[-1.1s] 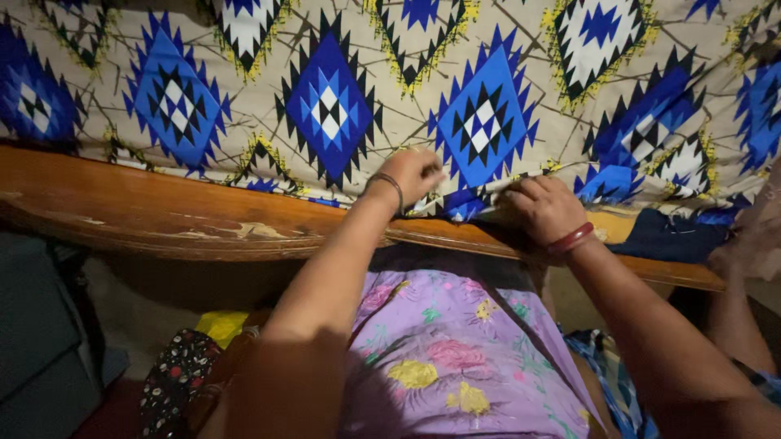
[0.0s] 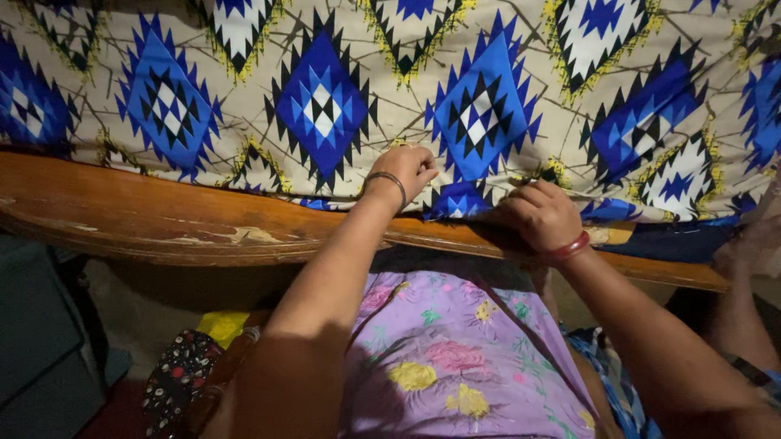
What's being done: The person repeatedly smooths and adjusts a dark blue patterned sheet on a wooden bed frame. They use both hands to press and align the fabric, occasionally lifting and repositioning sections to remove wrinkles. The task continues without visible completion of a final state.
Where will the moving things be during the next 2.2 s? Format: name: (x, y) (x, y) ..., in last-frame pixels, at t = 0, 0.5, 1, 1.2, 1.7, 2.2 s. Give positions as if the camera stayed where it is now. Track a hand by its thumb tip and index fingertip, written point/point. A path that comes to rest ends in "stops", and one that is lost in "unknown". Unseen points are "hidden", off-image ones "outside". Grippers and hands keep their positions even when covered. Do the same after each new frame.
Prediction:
left hand: (436, 172)/(429, 169) (447, 189)/(435, 172) (452, 198)/(463, 189) (457, 199)/(464, 192) (463, 203)/(462, 198) (433, 222)/(442, 192)
right hand: (504, 214)/(503, 204) (500, 236)/(504, 224) (482, 253)/(469, 241) (481, 253)/(470, 242) (471, 255)/(456, 249) (449, 245)/(462, 235)

